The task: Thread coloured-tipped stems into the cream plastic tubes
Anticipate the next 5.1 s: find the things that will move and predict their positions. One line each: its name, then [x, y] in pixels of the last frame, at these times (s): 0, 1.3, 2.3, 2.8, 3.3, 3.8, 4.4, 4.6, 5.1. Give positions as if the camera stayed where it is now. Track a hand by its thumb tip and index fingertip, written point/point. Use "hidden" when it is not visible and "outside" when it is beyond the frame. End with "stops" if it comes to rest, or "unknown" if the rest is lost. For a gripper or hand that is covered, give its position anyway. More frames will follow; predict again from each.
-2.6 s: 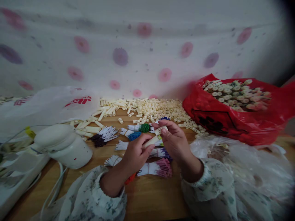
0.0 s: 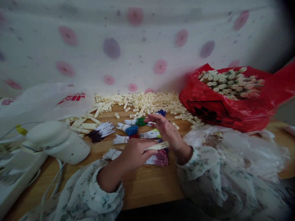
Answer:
long cream plastic tube: [154, 147] [153, 143] [139, 140] [128, 137] [116, 133] [119, 127] [118, 125] [127, 124] [134, 131]
short cream slotted cap: [164, 145] hidden hidden hidden [119, 122] [122, 117] [117, 115] [126, 114] [139, 125]
dark brown-tipped stem: hidden hidden hidden hidden hidden hidden [127, 129] [135, 134] [148, 127]
left hand: [158, 151]/[158, 151] [156, 144]/[152, 153] [151, 138]/[151, 147] [141, 131]/[140, 132] [122, 130]/[121, 136] [123, 129]/[120, 136] [125, 123]/[127, 122] [137, 127]/[137, 128] [144, 133]/[143, 130]
right hand: [166, 122]/[150, 116] [156, 131]/[163, 140] [150, 136]/[147, 133] [141, 128]/[143, 126] [99, 132]/[103, 131] [94, 134]/[99, 133] [127, 122]/[131, 121] [137, 127]/[141, 126] [156, 122]/[154, 121]

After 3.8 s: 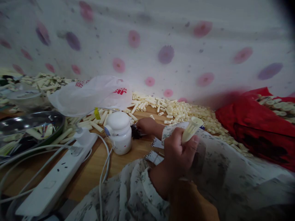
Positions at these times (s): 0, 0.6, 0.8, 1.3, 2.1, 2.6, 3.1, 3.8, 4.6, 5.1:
long cream plastic tube: [188, 134] [178, 129] [187, 131] [194, 141] [209, 153] [206, 148] [202, 143] [198, 141] [160, 117] [163, 120]
short cream slotted cap: [195, 124] [179, 119] [188, 120] [198, 136] [216, 158] [214, 153] [210, 145] [206, 142] [160, 109] [166, 111]
dark brown-tipped stem: hidden [196, 138] [200, 146] [225, 144] [284, 170] [265, 160] [215, 146] [207, 141] hidden hidden
left hand: [195, 137]/[188, 143] [190, 130]/[185, 129] [200, 138]/[195, 138] [207, 147]/[200, 142] [218, 156]/[212, 154] [214, 154]/[209, 148] [203, 144]/[200, 139] [199, 143]/[195, 137] [167, 117]/[165, 121] [170, 120]/[168, 124]
right hand: [135, 128]/[138, 128] [200, 132]/[197, 131] [206, 139]/[205, 138] [234, 141]/[233, 140] outside [272, 171]/[287, 165] [230, 147]/[229, 148] [221, 144]/[218, 147] [178, 127]/[178, 127] [179, 127]/[176, 126]

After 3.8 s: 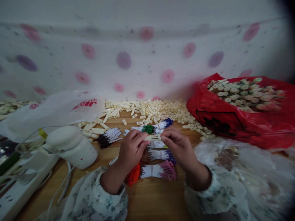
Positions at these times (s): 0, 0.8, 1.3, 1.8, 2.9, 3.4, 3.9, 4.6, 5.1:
long cream plastic tube: [150, 138] [113, 124] [119, 126] [128, 126] [147, 130] [143, 135] [146, 144] [149, 149] [149, 143]
short cream slotted cap: [158, 138] [112, 116] [119, 117] [131, 120] [154, 124] [146, 127] [149, 146] [153, 154] [156, 146]
green-tipped stem: hidden hidden hidden hidden [154, 132] [154, 135] [182, 155] [168, 155] [158, 146]
left hand: [149, 140]/[149, 135] [119, 122]/[120, 126] [124, 125]/[124, 128] [131, 127]/[132, 129] [152, 136]/[152, 137] [151, 139]/[149, 140] [153, 142]/[150, 148] [158, 150]/[152, 154] [151, 149]/[154, 144]
right hand: [162, 137]/[160, 140] [147, 127]/[148, 127] [148, 128]/[147, 127] [151, 130]/[148, 129] [155, 134]/[152, 132] [156, 135]/[155, 132] [198, 164]/[191, 162] [172, 164]/[167, 164] [165, 148]/[162, 147]

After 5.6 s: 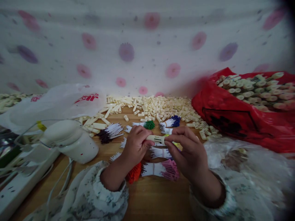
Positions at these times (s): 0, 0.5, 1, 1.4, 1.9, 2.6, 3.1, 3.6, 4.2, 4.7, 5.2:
long cream plastic tube: [153, 139] [151, 137] [132, 125] [139, 127] [138, 127] [149, 139] [143, 133] [142, 139] [144, 142] [145, 140] [150, 136]
short cream slotted cap: [161, 141] [160, 138] [136, 121] [145, 122] [143, 122] [157, 136] [145, 125] [144, 140] [148, 147] [152, 145] [158, 138]
light blue-tipped stem: hidden hidden hidden hidden hidden hidden [156, 135] [181, 156] [165, 151] [159, 145] [155, 138]
left hand: [155, 142]/[153, 138] [156, 142]/[152, 136] [133, 126]/[135, 124] [135, 131]/[140, 129] [133, 131]/[138, 129] [152, 143]/[151, 147] [155, 139]/[154, 141] [150, 135]/[152, 136] [152, 138]/[154, 138] [154, 138]/[153, 135] [152, 140]/[151, 132]
right hand: [168, 141]/[165, 141] [166, 141]/[161, 141] [147, 130]/[144, 131] [143, 131]/[143, 129] [152, 127]/[150, 128] [162, 138]/[159, 140] [158, 134]/[157, 134] [197, 165]/[197, 166] [174, 155]/[170, 155] [167, 149]/[163, 149] [166, 139]/[163, 138]

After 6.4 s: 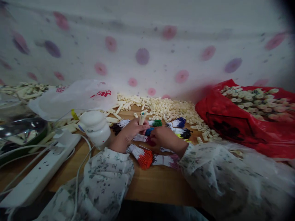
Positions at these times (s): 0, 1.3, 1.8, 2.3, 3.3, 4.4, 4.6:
long cream plastic tube: [142, 120] [159, 134] [156, 130] [155, 131] [161, 129] stops
short cream slotted cap: [144, 114] [167, 135] [158, 128] [157, 133] [168, 133] [169, 130] [170, 129]
dark red-tipped stem: hidden hidden [169, 133] [199, 134] [177, 132] [167, 129] [167, 128]
left hand: [150, 127]/[148, 128] [164, 138]/[159, 140] [166, 135]/[165, 136] [163, 130]/[162, 132] [168, 135]/[164, 128] [165, 130]/[160, 126] [165, 129]/[160, 126]
right hand: [152, 138]/[153, 140] [170, 138]/[169, 139] [171, 134]/[169, 133] [210, 148]/[217, 142] [181, 136]/[181, 132] [175, 130]/[173, 130] [174, 129]/[173, 132]

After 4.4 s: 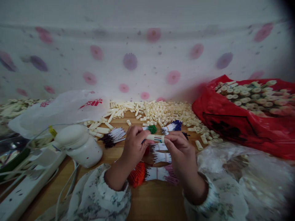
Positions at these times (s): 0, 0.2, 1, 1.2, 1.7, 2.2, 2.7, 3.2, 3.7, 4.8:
long cream plastic tube: [152, 138] [152, 137] [141, 129] [135, 131] [130, 134] [129, 133] [134, 135] [139, 136] [142, 138] [144, 142]
short cream slotted cap: [160, 139] [161, 138] [146, 127] [134, 127] [130, 131] [129, 131] [135, 132] [142, 134] [144, 133] [147, 144]
orange-tipped stem: hidden hidden hidden hidden hidden [140, 157] [143, 158] [147, 159] [157, 135] hidden
left hand: [155, 140]/[151, 135] [155, 139]/[151, 135] [146, 131]/[143, 134] [143, 130]/[141, 134] [141, 131]/[139, 137] [139, 130]/[136, 137] [143, 132]/[140, 139] [146, 135]/[142, 142] [154, 140]/[153, 146] [153, 138]/[151, 143]
right hand: [165, 139]/[163, 140] [164, 138]/[164, 141] [160, 142]/[157, 139] [149, 161]/[149, 165] [146, 158]/[147, 161] [146, 159]/[148, 158] [139, 165]/[139, 164] [154, 155]/[157, 158] [160, 139]/[157, 133] unknown

